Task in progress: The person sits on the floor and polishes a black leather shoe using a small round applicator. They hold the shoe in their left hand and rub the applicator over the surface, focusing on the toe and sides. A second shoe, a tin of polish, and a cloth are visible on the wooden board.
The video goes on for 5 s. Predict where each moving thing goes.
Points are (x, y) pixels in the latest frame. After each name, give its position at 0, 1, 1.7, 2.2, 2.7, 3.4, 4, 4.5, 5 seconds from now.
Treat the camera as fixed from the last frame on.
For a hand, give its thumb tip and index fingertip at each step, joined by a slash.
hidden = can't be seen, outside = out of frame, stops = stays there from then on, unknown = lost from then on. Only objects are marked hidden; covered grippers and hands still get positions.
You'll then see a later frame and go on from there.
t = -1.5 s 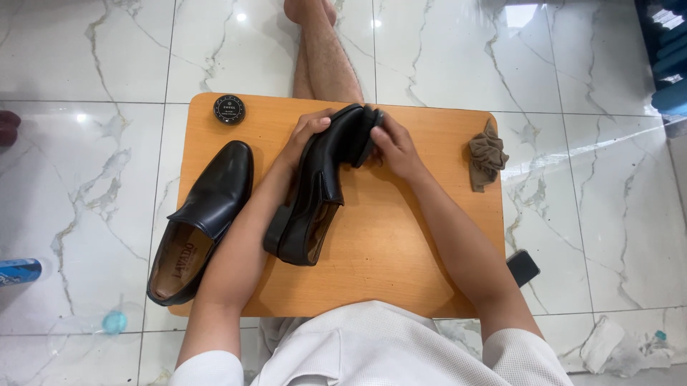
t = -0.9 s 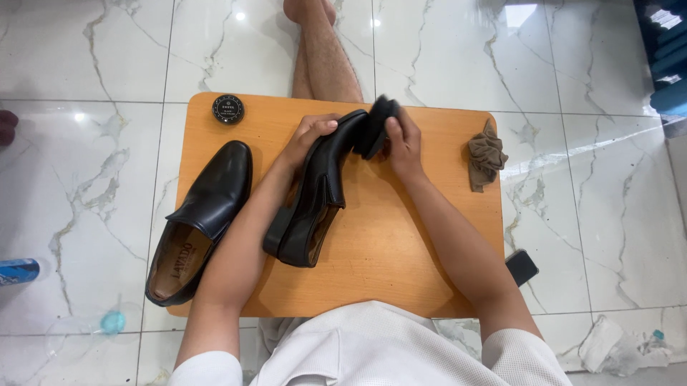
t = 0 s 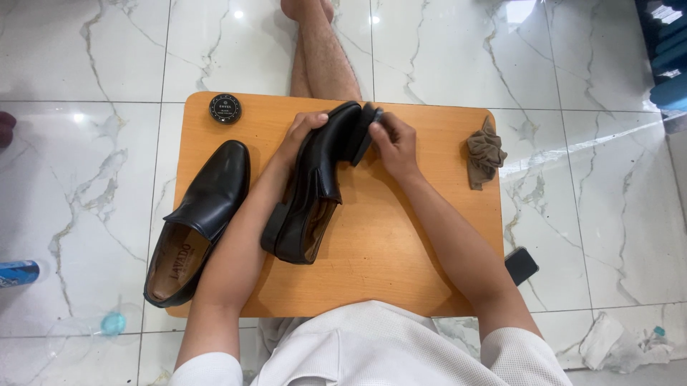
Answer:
black leather loafer: (311, 186) (311, 191) (316, 200) (309, 190) (309, 200) (312, 202) stops
black shoe brush: (364, 134) (366, 136) (370, 132) (357, 139) (368, 142) (369, 144) (375, 132) (373, 135) (351, 171)
left hand: (332, 116)/(339, 118) (332, 118)/(342, 120) (341, 132)/(348, 131) (326, 120)/(338, 122) (334, 129)/(344, 130) (339, 132)/(349, 133) (340, 131)/(348, 134) (339, 127)/(348, 129) (340, 127)/(342, 127)
right hand: (374, 122)/(372, 129) (377, 120)/(373, 133) (391, 111)/(382, 121) (357, 150)/(365, 137) (372, 146)/(388, 161) (366, 153)/(376, 171) (381, 126)/(390, 154) (375, 130)/(384, 158) (348, 182)/(375, 193)

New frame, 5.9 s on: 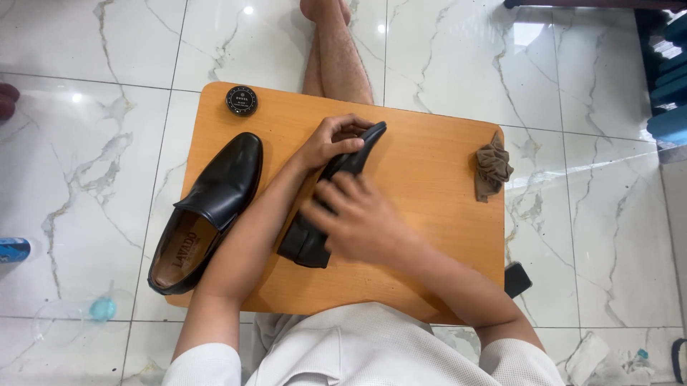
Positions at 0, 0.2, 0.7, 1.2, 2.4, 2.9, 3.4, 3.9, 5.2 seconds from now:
black shoe brush: (328, 210) (329, 215) (323, 236) (325, 220) (332, 219) (334, 226) (334, 221) (332, 227) (336, 222)
right hand: (321, 228)/(304, 200) (322, 232)/(306, 212) (304, 263)/(316, 244) (305, 245)/(322, 223) (313, 250)/(329, 227) (316, 255)/(328, 233) (313, 247)/(330, 225) (311, 256)/(324, 230) (309, 250)/(326, 223)

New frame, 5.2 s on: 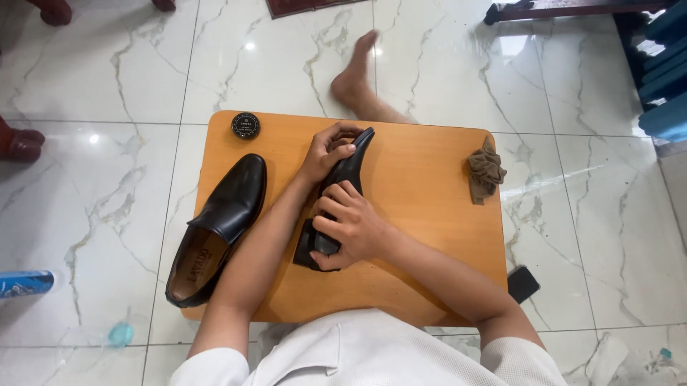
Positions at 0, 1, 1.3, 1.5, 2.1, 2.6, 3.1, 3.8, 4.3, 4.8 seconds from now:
black shoe brush: (330, 225) (337, 218) (362, 215) (371, 205) (359, 188) (361, 185) (356, 183) (328, 198) (316, 239) (322, 231)
left hand: (352, 146)/(359, 130) (348, 146)/(351, 130) (355, 151)/(350, 135) (352, 151)/(351, 134) (338, 153)/(343, 126) (337, 149)/(345, 126) (335, 148)/(342, 124) (342, 154)/(353, 131) stops
right hand: (306, 252)/(321, 227) (316, 245)/(328, 219) (346, 232)/(352, 206) (369, 216)/(362, 191) (363, 180)/(375, 186) (370, 185)/(371, 184) (361, 189)/(371, 182) (309, 222)/(320, 196) (302, 269)/(305, 246) (310, 259)/(314, 237)

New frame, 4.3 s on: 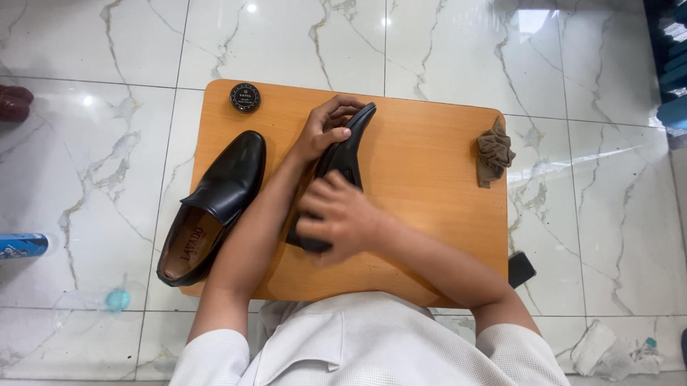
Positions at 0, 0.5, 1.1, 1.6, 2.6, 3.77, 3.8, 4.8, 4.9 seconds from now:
black shoe brush: (321, 220) (327, 211) (321, 226) (324, 211) (317, 220) (317, 218) (316, 220) (327, 182) (316, 206)
right hand: (305, 249)/(309, 226) (314, 240)/(319, 217) (311, 254)/(310, 234) (308, 241)/(314, 216) (300, 251)/(307, 229) (303, 238)/(305, 218) (301, 248)/(299, 228) (303, 203)/(315, 180) (293, 230)/(301, 208)

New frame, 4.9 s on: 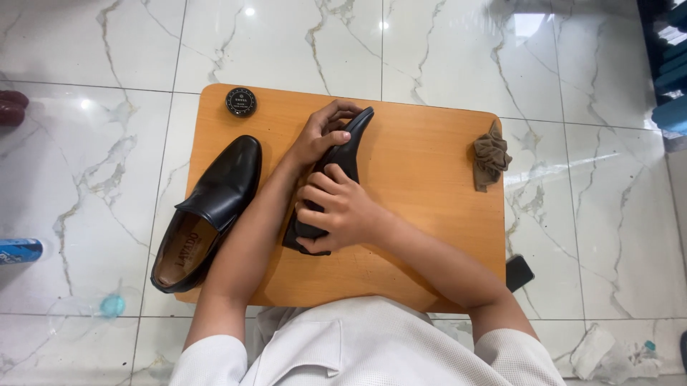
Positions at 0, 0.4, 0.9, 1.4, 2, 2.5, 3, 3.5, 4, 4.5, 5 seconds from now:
black shoe brush: (315, 210) (318, 207) (317, 209) (321, 206) (329, 189) (318, 216) (330, 190) (327, 195) (320, 213) (332, 185) (327, 191)
right hand: (292, 234)/(300, 212) (296, 231)/(306, 210) (296, 233)/(306, 211) (299, 234)/(309, 210) (306, 210)/(319, 189) (299, 241)/(303, 219) (311, 213)/(322, 188) (305, 219)/(320, 196) (296, 237)/(307, 215) (310, 201)/(321, 184) (305, 208)/(320, 191)

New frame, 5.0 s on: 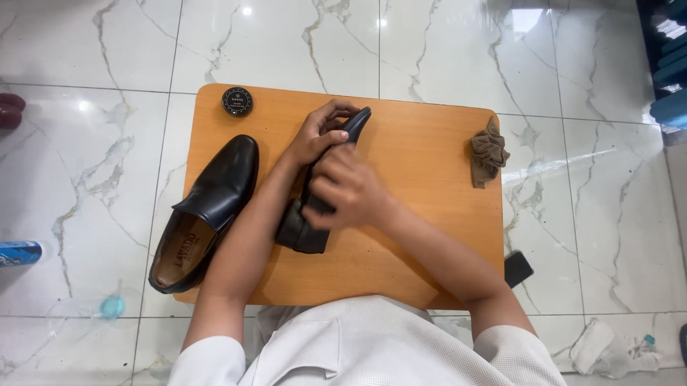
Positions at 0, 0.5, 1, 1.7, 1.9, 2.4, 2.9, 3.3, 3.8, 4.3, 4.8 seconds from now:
black leather loafer: (323, 181) (323, 180) (325, 182) (349, 183) stops
black shoe brush: (324, 188) (315, 215) (328, 183) (383, 136) (382, 136) (378, 143) (376, 138) (375, 136) (378, 138) stops
black leather loafer: (206, 213) (206, 213) (206, 213) (206, 213) (206, 213) (211, 240) (239, 217) (270, 202) stops
left hand: (347, 134)/(356, 111) (347, 134)/(357, 110) (350, 133)/(358, 110) (362, 131)/(357, 107) (363, 173)/(356, 140) (265, 199)/(247, 195) (264, 221)/(245, 190) (188, 140)/(201, 144) (209, 162)/(210, 140) (219, 131)/(209, 149) (212, 132)/(202, 152)
right hand: (302, 205)/(317, 188) (298, 230)/(306, 225) (306, 189)/(321, 180) (397, 113)/(379, 122) (396, 113)/(378, 123) (391, 115)/(372, 128) (390, 110)/(371, 124) (388, 109)/(372, 122) (394, 111)/(373, 124) (396, 109)/(375, 125) (390, 111)/(374, 125)

